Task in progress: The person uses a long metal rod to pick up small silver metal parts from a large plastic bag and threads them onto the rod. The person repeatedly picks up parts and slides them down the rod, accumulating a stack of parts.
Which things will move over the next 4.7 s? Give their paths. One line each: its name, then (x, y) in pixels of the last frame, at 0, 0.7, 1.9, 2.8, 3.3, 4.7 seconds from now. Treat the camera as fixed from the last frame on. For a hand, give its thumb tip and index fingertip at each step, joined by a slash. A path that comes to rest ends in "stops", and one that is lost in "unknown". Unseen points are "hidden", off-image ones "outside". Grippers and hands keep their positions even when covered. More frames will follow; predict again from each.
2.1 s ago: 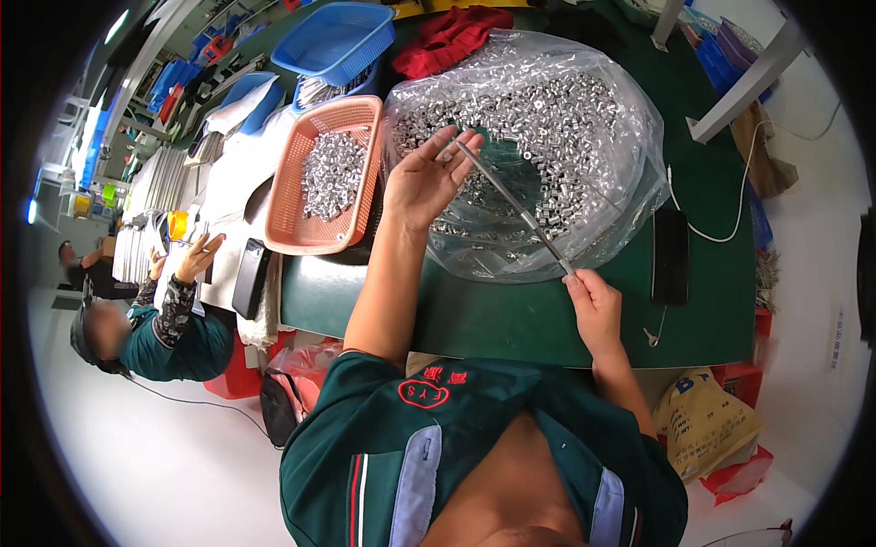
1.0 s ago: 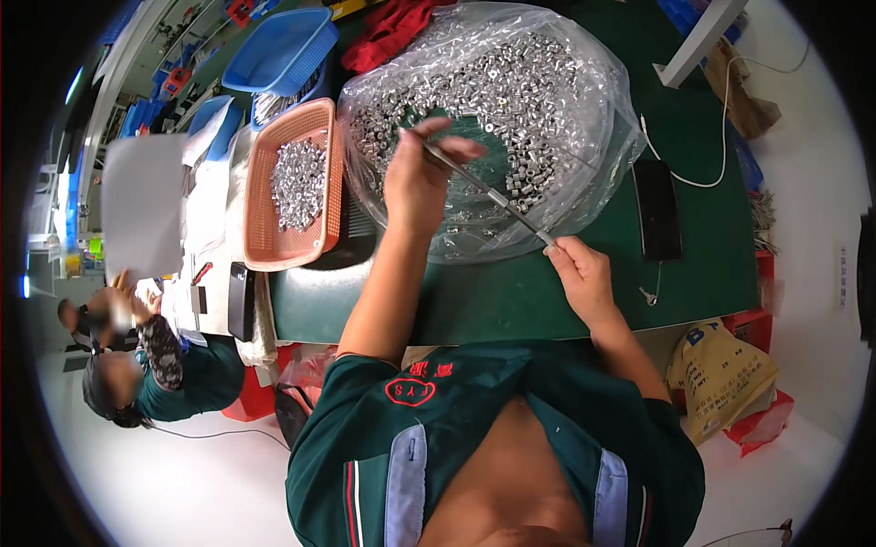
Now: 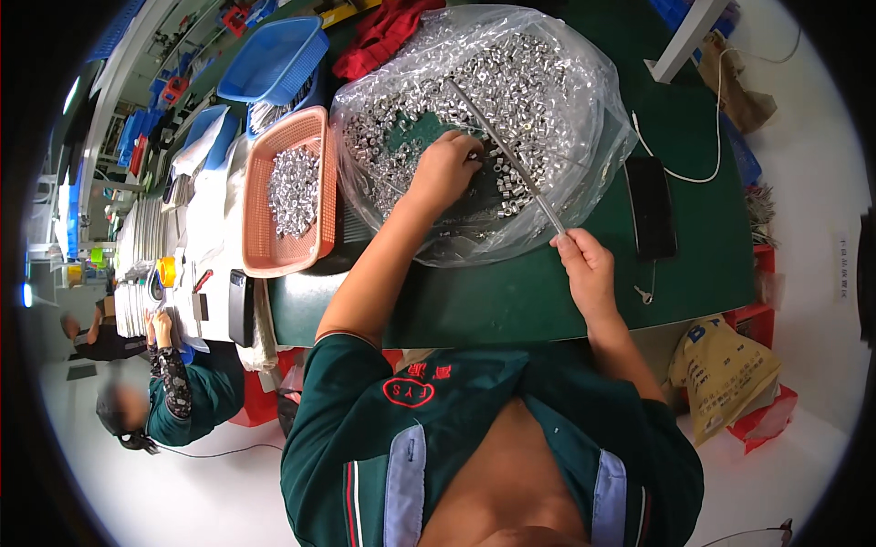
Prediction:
long metal rod: (508, 156) (502, 161) (506, 159) (476, 186) (477, 188) (497, 167)
left hand: (476, 165)/(478, 149) (440, 128)/(453, 132) (478, 159)/(474, 145) (388, 136)/(391, 131) (394, 136)/(392, 131) (423, 136)/(427, 127)

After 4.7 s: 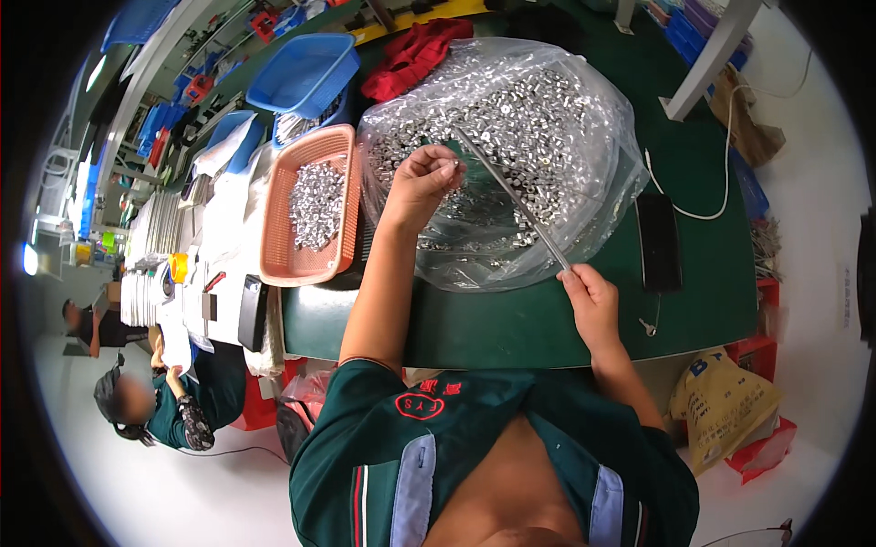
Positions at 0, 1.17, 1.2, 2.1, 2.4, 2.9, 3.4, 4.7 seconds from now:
long metal rod: (515, 198) (521, 191) (520, 192) (490, 217) (488, 222) (487, 232) (489, 216) (524, 189)
left hand: (446, 164)/(450, 155) (505, 188)/(502, 176) (506, 188)/(503, 176) (415, 163)/(424, 156) (413, 166)/(413, 149) (418, 180)/(411, 178) (412, 162)/(424, 153) (489, 182)/(488, 170)

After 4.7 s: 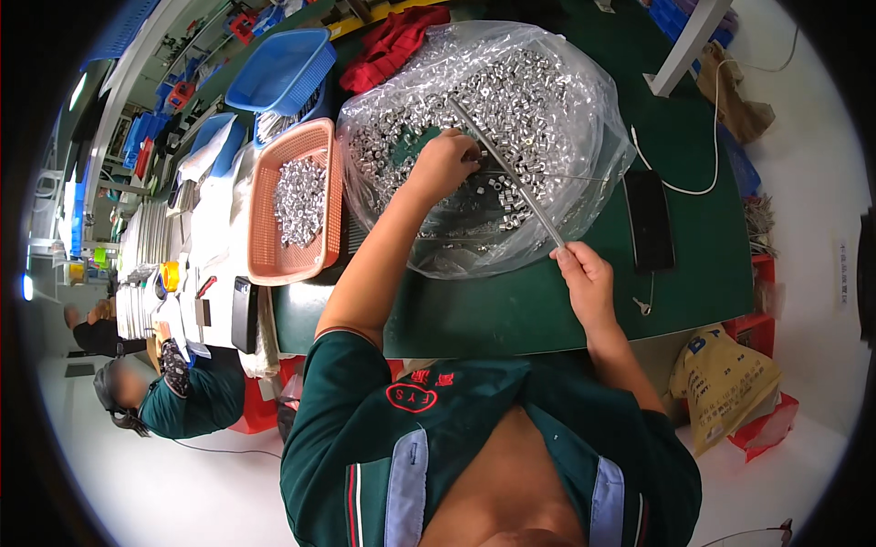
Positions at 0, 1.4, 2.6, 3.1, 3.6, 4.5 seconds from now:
long metal rod: (509, 171) (484, 194) (497, 179) (479, 198) (482, 206) (481, 187)
left hand: (473, 166)/(472, 154) (395, 133)/(401, 126) (449, 153)/(444, 141) (398, 151)/(400, 139) (402, 146)/(402, 149) (466, 180)/(469, 163)
right hand: (560, 253)/(555, 256) (548, 258)/(550, 257) (554, 254)/(552, 255) (547, 260)/(549, 261) (548, 263)/(549, 263) (551, 257)/(545, 276)

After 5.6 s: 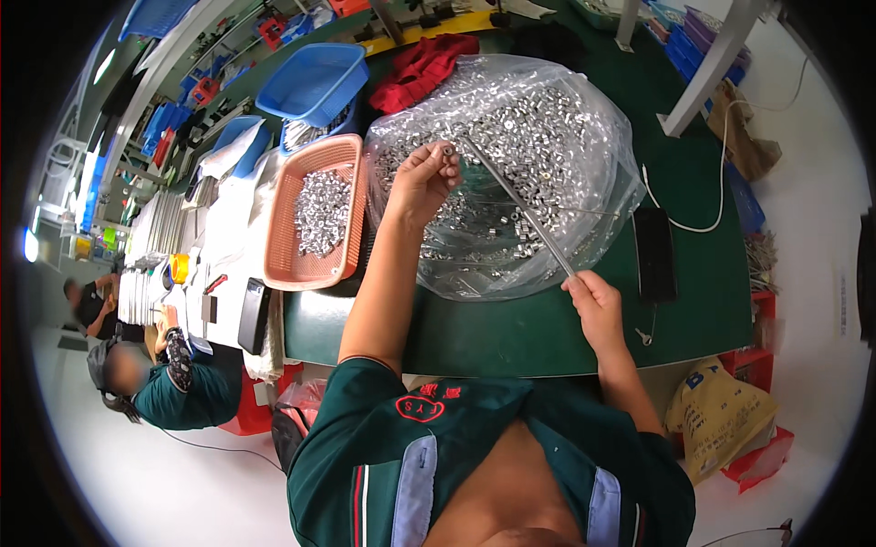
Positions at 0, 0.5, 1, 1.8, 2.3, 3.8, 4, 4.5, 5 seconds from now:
long metal rod: (520, 204) (505, 220) (507, 227) (514, 216) (538, 197) (529, 206) (538, 200) (535, 202) (524, 209)
left hand: (438, 151)/(449, 147) (431, 153)/(441, 153) (439, 158)/(443, 161) (478, 161)/(475, 166) (493, 176)/(490, 164) (504, 199)/(504, 186) (502, 181)/(501, 163) (499, 187)/(500, 175) (445, 153)/(458, 140)

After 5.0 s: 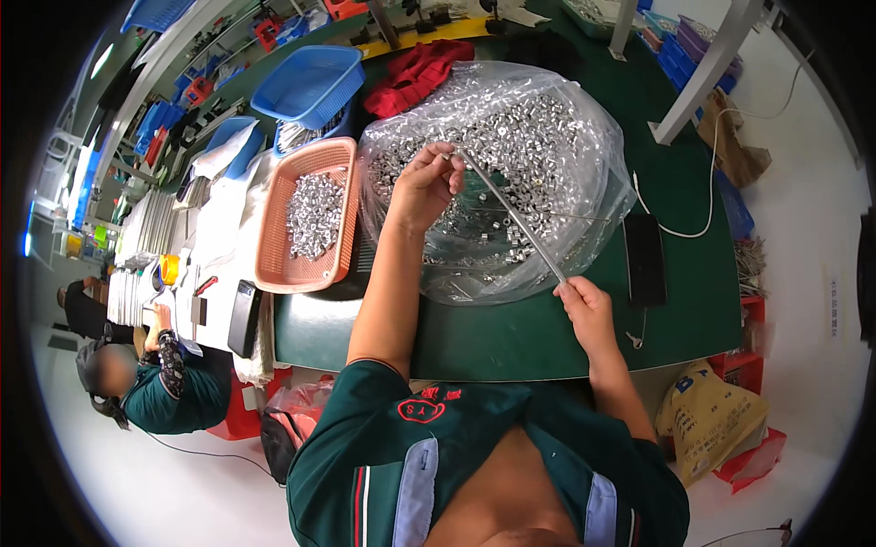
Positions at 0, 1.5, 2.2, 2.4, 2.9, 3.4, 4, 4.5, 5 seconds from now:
long metal rod: (516, 215) (513, 220) (501, 226) (526, 207) (524, 209) (501, 225) (503, 226) (532, 203) (529, 205)
left hand: (439, 158)/(453, 146) (443, 174)/(447, 166) (469, 191)/(469, 187) (481, 192)/(477, 177) (450, 161)/(462, 154) (430, 168)/(439, 162) (455, 185)/(461, 174) (497, 192)/(506, 180) (485, 190)/(491, 183)

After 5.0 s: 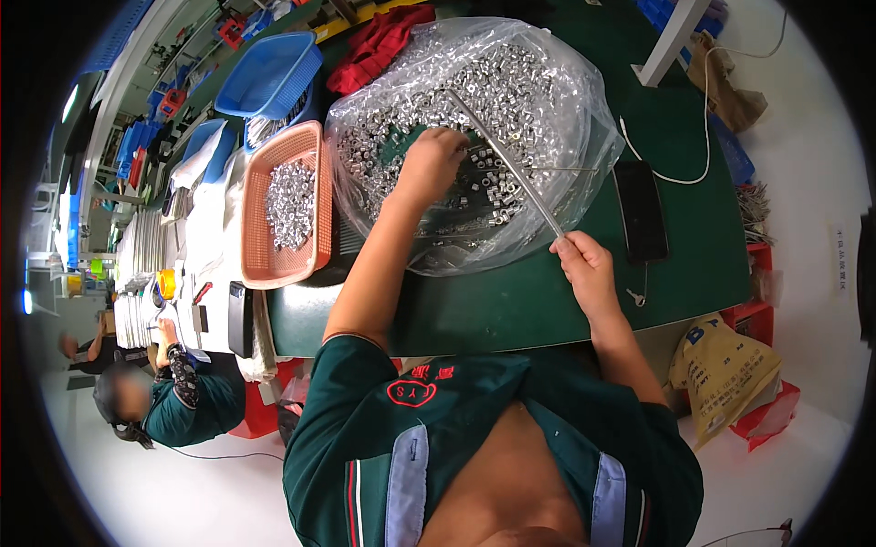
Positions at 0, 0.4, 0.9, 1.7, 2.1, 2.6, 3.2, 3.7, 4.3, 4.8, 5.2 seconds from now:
long metal rod: (508, 163) (490, 179) (478, 188) (507, 167) (508, 164) (500, 169) (483, 184) (479, 189) (481, 189) (487, 198) (493, 180)
left hand: (460, 153)/(466, 145) (397, 127)/(412, 120) (394, 134)/(401, 128) (461, 164)/(460, 151) (479, 156)/(480, 146) (414, 128)/(422, 128) (394, 138)/(406, 135) (394, 134)/(404, 136) (342, 126)/(392, 110) (395, 121)/(402, 97) (445, 136)/(456, 109)

